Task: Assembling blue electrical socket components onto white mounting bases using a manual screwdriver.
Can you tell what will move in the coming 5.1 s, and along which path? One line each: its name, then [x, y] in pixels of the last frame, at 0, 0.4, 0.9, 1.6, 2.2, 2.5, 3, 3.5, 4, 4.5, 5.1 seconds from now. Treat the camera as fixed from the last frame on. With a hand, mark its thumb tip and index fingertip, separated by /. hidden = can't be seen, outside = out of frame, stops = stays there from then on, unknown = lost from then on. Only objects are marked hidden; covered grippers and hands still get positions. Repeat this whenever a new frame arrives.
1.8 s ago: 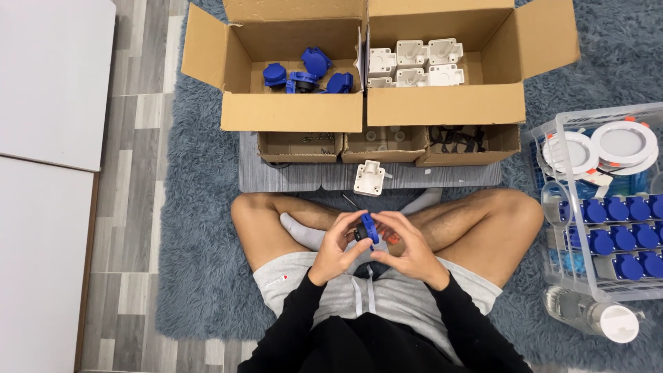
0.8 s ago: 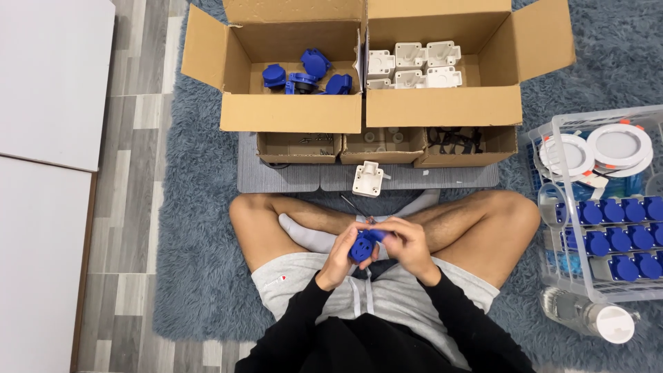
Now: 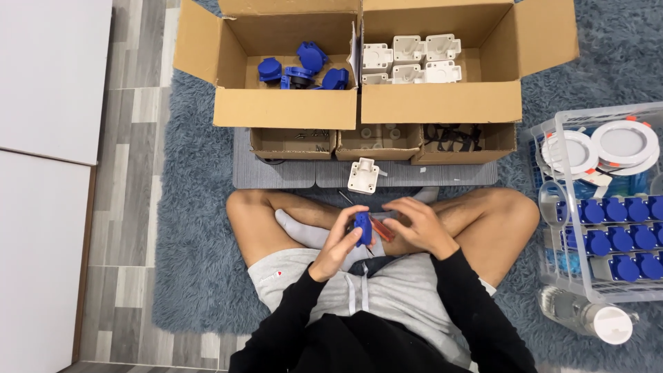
blue socket insert with black back: [362, 228] [345, 226] [326, 177] [279, 44] [321, 52] [335, 55] stops
left hand: [358, 228]/[366, 208] [363, 230]/[345, 222] [342, 195]/[343, 163] [310, 58]/[297, 22] [291, 45]/[285, 29] [331, 122]/[331, 113] [376, 187]/[350, 153] [379, 184]/[356, 153] stops
right hand: [386, 219]/[384, 209] [381, 221]/[383, 213] [382, 222]/[385, 214] [382, 222]/[385, 212] [383, 222]/[385, 212] [380, 222]/[384, 214] [394, 205]/[391, 199] [404, 177]/[409, 165] [415, 177]/[412, 172] [421, 175]/[414, 176] [409, 177]/[408, 167]

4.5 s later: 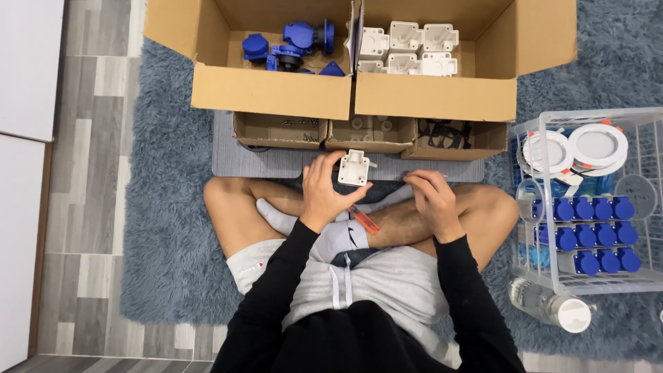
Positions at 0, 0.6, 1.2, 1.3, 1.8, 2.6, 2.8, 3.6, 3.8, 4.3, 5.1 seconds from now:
right hand: [412, 178]/[405, 178] [399, 178]/[399, 168] [378, 180]/[375, 169] [375, 181]/[371, 171] [380, 179]/[376, 173] [388, 179]/[381, 173] [388, 177]/[383, 171] [386, 177]/[382, 174] [386, 177]/[382, 172] [387, 176]/[384, 169] [384, 174]/[382, 166]

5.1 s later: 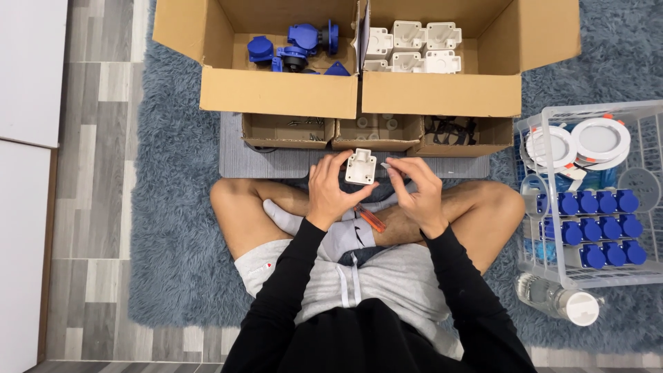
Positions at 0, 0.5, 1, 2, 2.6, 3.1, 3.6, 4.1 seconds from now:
white mounting base: [360, 168] [362, 168] [360, 168] [353, 171] [343, 182] [342, 182] [349, 190] [347, 195]
left hand: [375, 185]/[351, 152] [375, 184]/[352, 152] [375, 185]/[351, 154] [367, 186]/[345, 152] [319, 178]/[345, 164] [320, 191]/[340, 169] [366, 216]/[350, 166] [365, 220]/[349, 175]
right hand: [390, 168]/[387, 160] [388, 167]/[384, 159] [384, 162]/[382, 155] [388, 165]/[381, 155] [377, 172]/[369, 167] [381, 169]/[373, 159] [376, 195]/[369, 188] [374, 202]/[367, 200]

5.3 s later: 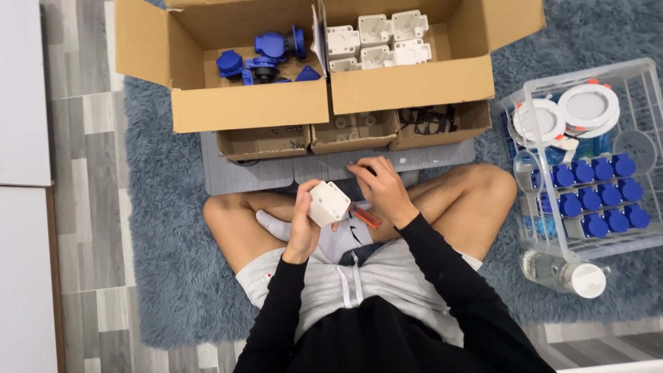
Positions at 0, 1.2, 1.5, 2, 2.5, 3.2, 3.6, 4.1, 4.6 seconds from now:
white mounting base: [328, 203] [445, 27] stops
assembled blue socket on white base: [588, 225] hidden hidden hidden hidden [593, 229] [575, 181] [323, 194] [317, 183]
orange-handled screwdriver: [355, 210] [356, 208] [357, 208] [363, 203] [299, 176] [353, 210] stops
left hand: [302, 190]/[320, 181] [356, 219]/[356, 206] [356, 216]/[355, 205] [360, 209]/[361, 200] [298, 181]/[293, 173] [349, 210]/[348, 204] [349, 210]/[348, 203] [328, 193]/[322, 167] [323, 177]/[322, 169]
right hand: [358, 168]/[350, 168] [462, 38]/[441, 9] [465, 27]/[441, 1] unknown

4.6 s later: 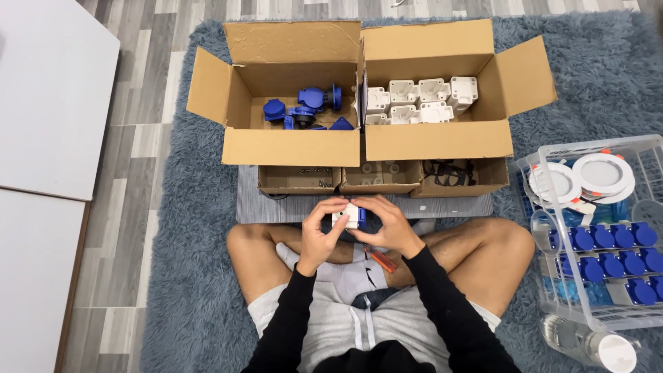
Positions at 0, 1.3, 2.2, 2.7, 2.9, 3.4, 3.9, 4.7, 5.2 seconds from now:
left hand: [348, 216]/[347, 209] [341, 215]/[353, 206] [343, 213]/[352, 211] [376, 177]/[376, 171] [382, 179]/[381, 172] outside outside [357, 223]/[347, 206] [363, 220]/[360, 205]
right hand: [351, 231]/[352, 202] [351, 229]/[352, 202] [351, 230]/[352, 202] [350, 229]/[355, 206] [350, 231]/[355, 207] [348, 234]/[349, 206] [348, 232]/[350, 204] [382, 249]/[383, 233] [385, 272]/[377, 264]

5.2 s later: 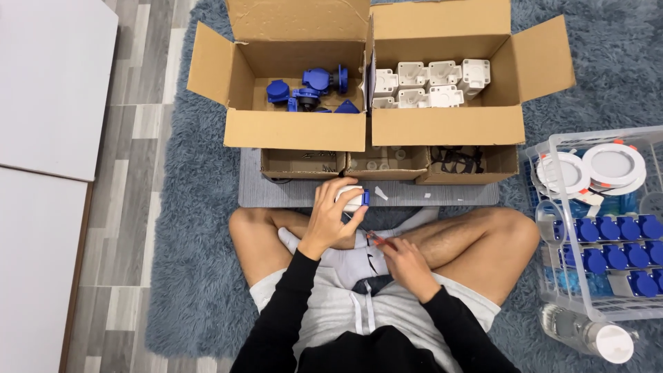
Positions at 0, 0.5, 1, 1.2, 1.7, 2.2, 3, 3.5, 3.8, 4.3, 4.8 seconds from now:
orange-handled screwdriver: [376, 239] [443, 231] [444, 222] stops
right hand: [386, 257]/[379, 249] [469, 241]/[471, 233] [480, 229]/[479, 220] [478, 226]/[477, 218] [476, 221]/[472, 213] [473, 219]/[466, 211] [463, 216]/[454, 218] [464, 217]/[453, 215] [459, 226]/[463, 211] stops

